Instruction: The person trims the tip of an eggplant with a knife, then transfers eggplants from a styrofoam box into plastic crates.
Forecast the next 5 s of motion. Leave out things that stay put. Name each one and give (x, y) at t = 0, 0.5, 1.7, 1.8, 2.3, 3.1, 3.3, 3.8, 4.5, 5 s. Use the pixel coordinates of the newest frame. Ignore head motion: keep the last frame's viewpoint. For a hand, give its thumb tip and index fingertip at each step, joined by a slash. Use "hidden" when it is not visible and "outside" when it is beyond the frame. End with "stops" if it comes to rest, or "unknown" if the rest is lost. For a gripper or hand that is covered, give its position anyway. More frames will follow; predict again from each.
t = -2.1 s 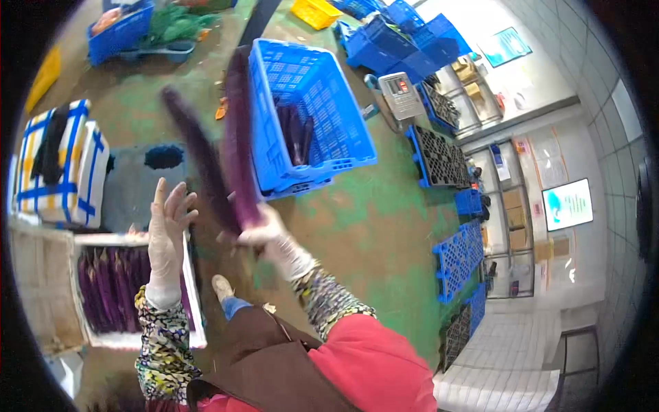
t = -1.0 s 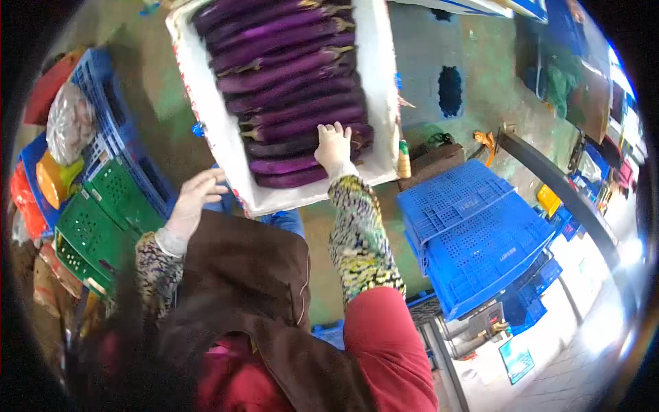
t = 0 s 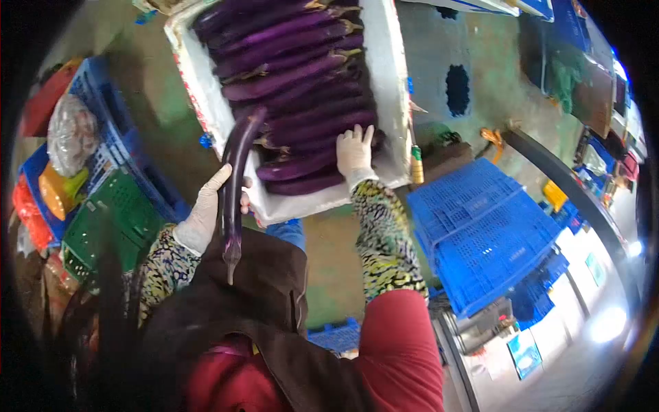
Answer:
slender dark eggplant: (233, 180) (265, 201) (522, 306) (510, 298) hidden hidden hidden hidden hidden hidden
bright purple eggplant: (307, 164) (355, 210) (513, 314) (509, 303) hidden hidden hidden hidden hidden hidden
thick curved purple eggplant: (307, 184) (307, 184) hidden hidden (316, 186) (270, 173) (242, 165) (247, 151) (250, 150) (210, 146)
slender purple eggplant: hidden hidden hidden hidden hidden (325, 142) (325, 142) (325, 142) (287, 158) (239, 156)
long curved purple eggplant: hidden hidden hidden hidden hidden hidden hidden hidden (332, 129) (333, 171)
left hand: (225, 164)/(246, 179) (248, 189)/(272, 188) (437, 284)/(456, 260) (394, 243)/(403, 215) (264, 193)/(262, 181) (273, 184)/(276, 179) (243, 168)/(250, 169) (254, 171)/(268, 154) (239, 169)/(271, 160) (194, 141)/(249, 147)
right hand: (345, 148)/(345, 136) (367, 274)/(354, 264) (501, 317)/(501, 315) (503, 316)/(505, 314) (350, 182)/(349, 169) (326, 193)/(327, 188) (359, 129)/(363, 134) (357, 122)/(362, 129) (347, 132)/(344, 135) (309, 197)/(304, 175)

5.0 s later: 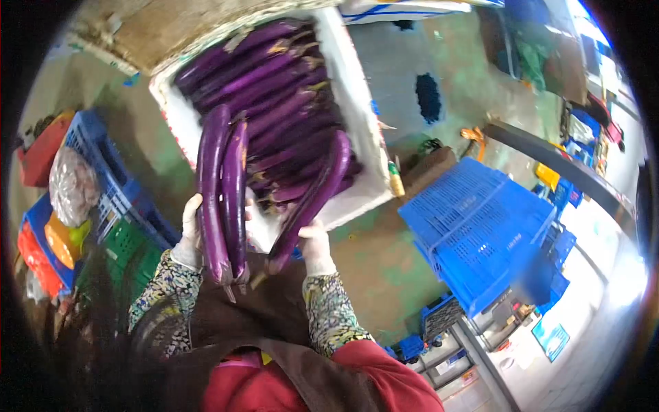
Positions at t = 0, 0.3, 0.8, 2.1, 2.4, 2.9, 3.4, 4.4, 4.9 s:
thick curved purple eggplant: (209, 191) (288, 195) (538, 292) hidden hidden hidden hidden hidden hidden
slender purple eggplant: (235, 198) (323, 206) (546, 335) hidden hidden hidden hidden hidden hidden
long curved purple eggplant: (317, 198) (350, 210) (535, 306) hidden hidden hidden hidden hidden hidden
pair of straight purple eggplants: hidden hidden hidden (309, 138) (298, 169) (310, 211) (295, 207) (503, 270) (533, 302)
pair of long purple eggplants: hidden hidden hidden hidden hidden (336, 136) (327, 138) (536, 322) (528, 312)
left hand: (197, 189)/(242, 189) (289, 217)/(290, 194) (531, 306)/(542, 278) (260, 223)/(267, 214) (295, 193)/(304, 194) (294, 232)/(317, 224) (287, 246)/(302, 239) (473, 315)/(465, 281) (518, 302)/(523, 279)
right hand: (299, 224)/(293, 205) (331, 252)/(321, 222) (522, 321)/(529, 300) (337, 105)/(349, 101) (335, 181)/(350, 173) (367, 225)/(371, 207) (349, 125)/(376, 150) (522, 327)/(542, 298) (537, 307)/(542, 305)

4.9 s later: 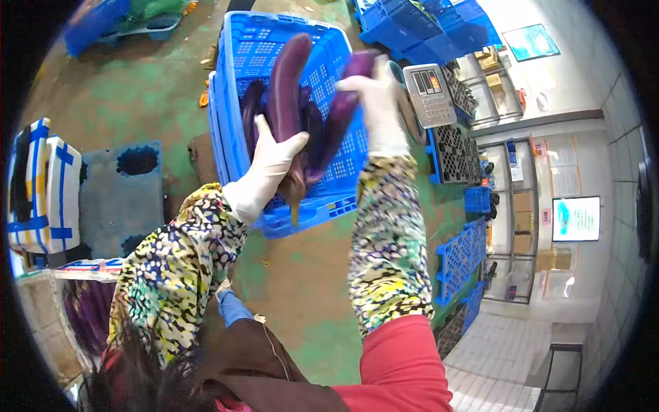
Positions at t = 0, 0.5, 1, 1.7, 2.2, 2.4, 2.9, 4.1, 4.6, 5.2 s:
pair of straight purple eggplants: (286, 113) (251, 133) hidden hidden hidden hidden hidden hidden hidden hidden
pair of long purple eggplants: (340, 115) (280, 139) hidden hidden hidden hidden hidden hidden hidden hidden
long dark purple eggplant: hidden hidden hidden (91, 313) (103, 320) (106, 321) (123, 335) (131, 370) (103, 361) (109, 368)
pair of dark purple eggplants: hidden hidden hidden (78, 331) (78, 331) (78, 331) (81, 334) (90, 360) (90, 381) (86, 386)
left hand: (303, 144)/(270, 117) (123, 263)/(119, 244) (114, 390)/(110, 383) (87, 354)/(85, 348) (94, 349)/(95, 342) (91, 343)/(93, 340) (103, 357)/(101, 354) (108, 401)/(108, 393) unknown
right hand: (346, 81)/(367, 59) (215, 279)/(203, 256) (98, 352)/(95, 345) (75, 314)/(68, 307) (87, 316)/(81, 314) (91, 321)/(85, 319) (82, 313)/(67, 301) (132, 377)/(135, 376) outside/(141, 410) outside/(128, 407)

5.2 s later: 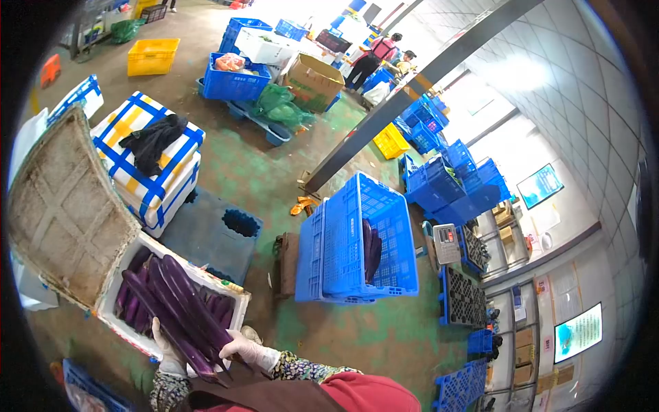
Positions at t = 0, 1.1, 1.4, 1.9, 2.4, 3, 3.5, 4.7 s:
long dark purple eggplant: (168, 324) (179, 327) (181, 331) (181, 334) (188, 336) (184, 327) (189, 322) outside
pair of dark purple eggplants: (191, 304) (196, 305) (184, 308) (186, 311) (194, 315) (226, 304) (226, 304) (179, 409)
left hand: (153, 320)/(172, 303) (166, 322)/(186, 312) (163, 323)/(177, 311) (159, 317)/(179, 299) (164, 317)/(185, 299) (171, 318)/(186, 312) (189, 321)/(186, 310) outside
right hand: (223, 354)/(213, 344) (219, 347)/(212, 338) (218, 347)/(217, 312) (224, 341)/(221, 308) (226, 334)/(225, 309) (245, 335)/(233, 325) (247, 332)/(235, 326) outside

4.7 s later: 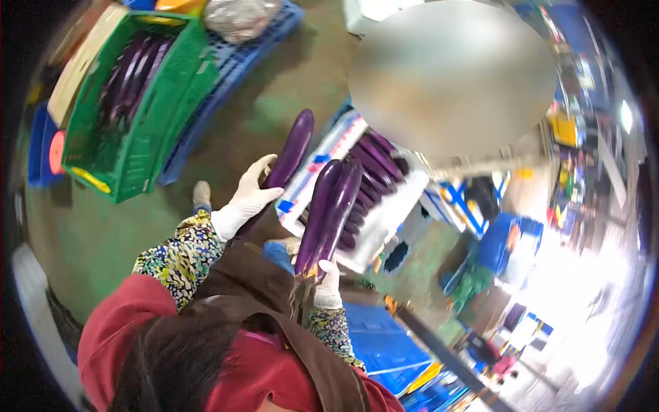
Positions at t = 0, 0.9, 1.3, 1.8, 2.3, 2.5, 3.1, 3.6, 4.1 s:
long dark purple eggplant: (283, 170) (129, 63) hidden hidden hidden hidden hidden hidden hidden
pair of dark purple eggplants: (329, 214) (148, 65) hidden hidden hidden hidden hidden hidden hidden
thick curved purple eggplant: hidden hidden hidden (376, 169) (376, 169) (370, 163) (373, 165) (364, 163) (356, 170)
long glossy purple eggplant: hidden hidden hidden (380, 158) (380, 158) (380, 158) (380, 158) (368, 158) (377, 183)
left hand: (282, 192)/(276, 159) (122, 87)/(124, 79) (166, 157)/(170, 145) (312, 221)/(319, 211) (327, 194)/(331, 189) (321, 174)/(326, 171) (372, 156)/(372, 165) (366, 159)/(363, 164) (359, 166)/(358, 174)
right hand: (320, 262)/(309, 241) (126, 117)/(136, 92) (236, 204)/(241, 197) (318, 261)/(317, 258) (381, 193)/(388, 189) (379, 174)/(383, 170) (378, 177)/(367, 181) (375, 175)/(380, 176) (376, 204)/(364, 200)

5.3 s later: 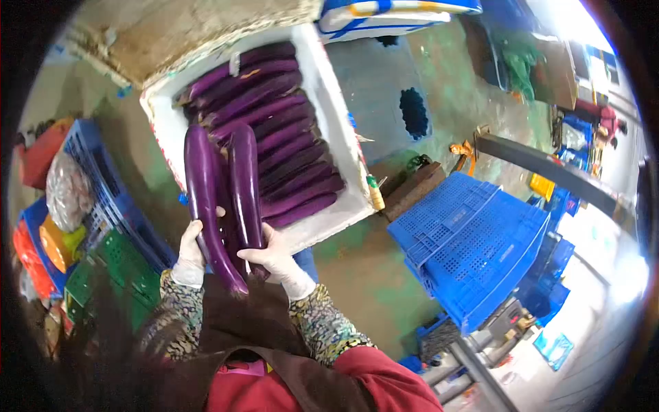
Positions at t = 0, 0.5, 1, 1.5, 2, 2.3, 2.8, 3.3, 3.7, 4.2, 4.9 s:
thick curved purple eggplant: (204, 211) (505, 282) (509, 295) (509, 284) stops
long glossy purple eggplant: (223, 201) (491, 290) (520, 288) hidden hidden hidden hidden hidden hidden hidden hidden
straight dark purple eggplant: (245, 196) (503, 301) (501, 311) (505, 315) (505, 315) (505, 315) (505, 315) (505, 315) (505, 315) (505, 315) hidden
pair of bright purple eggplants: hidden hidden hidden hidden (250, 108) (250, 108) (254, 111) (256, 125) (249, 199) (497, 256) (516, 286)
pair of dark purple eggplants: hidden hidden hidden hidden (260, 137) (260, 137) (271, 137) (283, 142) (344, 220) (513, 291) (510, 319)
left hand: (195, 220)/(216, 209) (499, 322)/(497, 295) (519, 296)/(515, 291) (504, 239)/(508, 222) (200, 197)/(191, 173) (209, 139)/(201, 119) (224, 131)/(216, 116) (237, 162)/(239, 144) (223, 287)/(245, 266) (427, 341)/(424, 310) (480, 342)/(469, 325)
right hand: (242, 253)/(243, 225) (466, 339)/(473, 305) (492, 310)/(491, 307) (470, 322)/(477, 318) (323, 236)/(320, 226) (252, 168)/(251, 164) (232, 149)/(238, 154) (260, 166)/(251, 165) (329, 294)/(317, 258) (484, 332)/(491, 309) (501, 336)/(501, 323)

